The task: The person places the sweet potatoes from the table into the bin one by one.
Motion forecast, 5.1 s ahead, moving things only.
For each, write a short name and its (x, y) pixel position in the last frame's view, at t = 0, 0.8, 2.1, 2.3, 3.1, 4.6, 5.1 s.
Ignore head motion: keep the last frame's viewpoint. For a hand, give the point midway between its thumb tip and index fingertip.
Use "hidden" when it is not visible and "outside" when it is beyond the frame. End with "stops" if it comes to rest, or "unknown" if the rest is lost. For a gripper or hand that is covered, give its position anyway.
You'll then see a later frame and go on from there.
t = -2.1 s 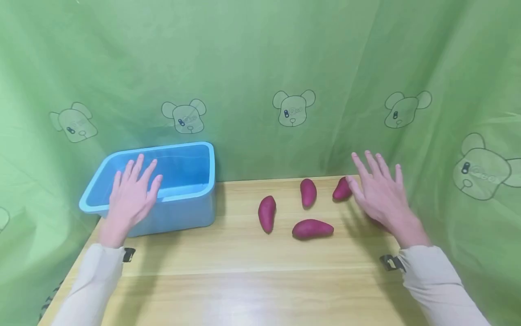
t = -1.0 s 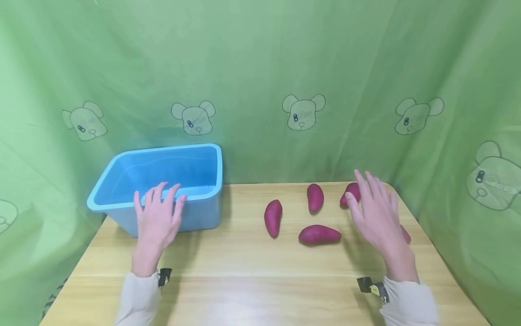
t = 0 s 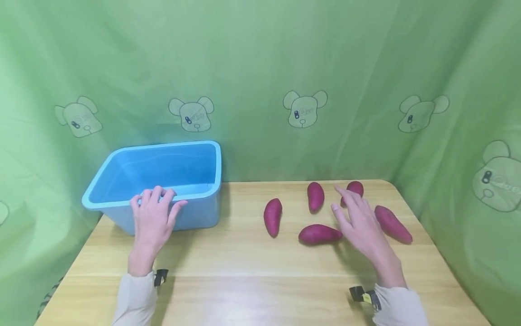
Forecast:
purple sweet potato: (320, 235) (320, 235) (319, 233) (318, 233) (319, 229) (314, 212) (305, 204)
right hand: (346, 196) (325, 217) (326, 230) (326, 230) (327, 226) (322, 211) (314, 203)

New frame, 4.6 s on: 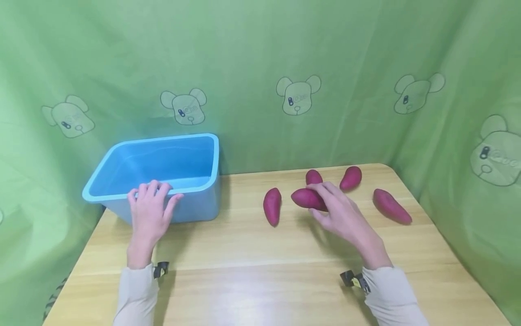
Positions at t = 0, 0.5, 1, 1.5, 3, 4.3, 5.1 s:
purple sweet potato: (312, 199) (302, 192) (295, 188) (284, 184) (250, 169) (221, 163) (201, 160)
right hand: (320, 198) (311, 191) (305, 187) (293, 183) (263, 167) (236, 161) (216, 160)

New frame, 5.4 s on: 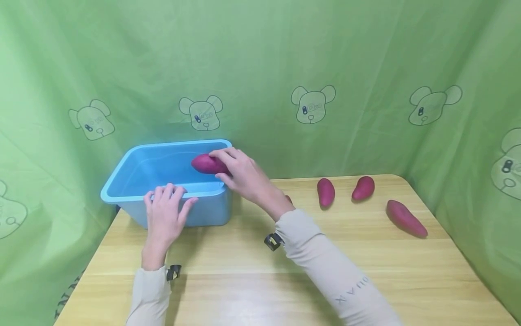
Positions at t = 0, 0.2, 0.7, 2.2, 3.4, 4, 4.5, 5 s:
purple sweet potato: (212, 165) (208, 165) (203, 167) hidden hidden hidden (217, 188) (217, 188)
right hand: (227, 165) (223, 165) (218, 167) (228, 175) (262, 183) (274, 187) (283, 190) (288, 193)

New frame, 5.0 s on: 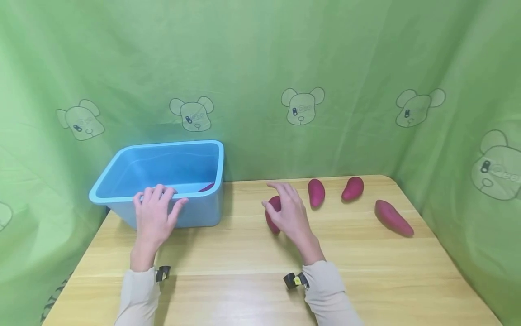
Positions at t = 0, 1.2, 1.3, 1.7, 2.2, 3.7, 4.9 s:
purple sweet potato: (274, 215) (274, 213) (275, 214) (274, 213) (274, 211) (275, 206) (274, 198)
right hand: (278, 193) (282, 205) (282, 205) (282, 206) (284, 207) (285, 201) (285, 194)

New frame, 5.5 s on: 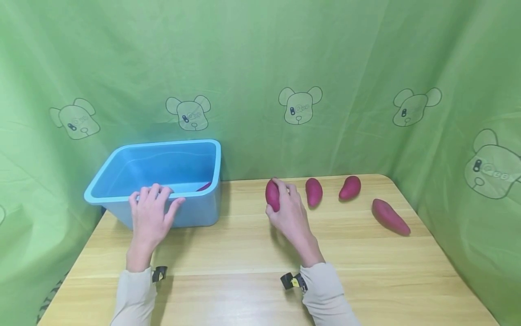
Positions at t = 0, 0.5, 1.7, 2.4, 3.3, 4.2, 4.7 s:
purple sweet potato: (273, 197) (273, 195) (268, 192) (263, 192) (252, 186) (244, 179) (237, 176)
right hand: (284, 191) (284, 190) (279, 188) (274, 187) (263, 182) (254, 175) (246, 172)

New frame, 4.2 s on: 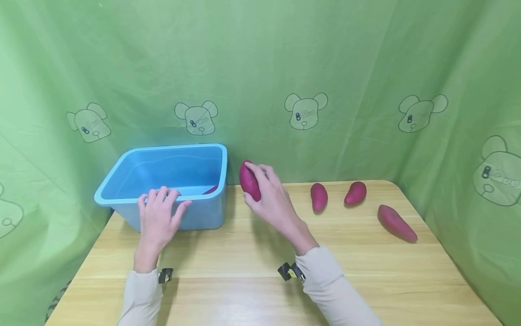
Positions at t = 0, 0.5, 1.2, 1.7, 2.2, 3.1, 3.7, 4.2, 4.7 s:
purple sweet potato: (250, 182) (243, 179) (234, 176) (227, 174) (220, 172) (213, 169) (208, 171) (204, 173) (201, 174)
right hand: (259, 178) (252, 175) (243, 172) (237, 171) (230, 168) (224, 167) (219, 170) (215, 172) (213, 171)

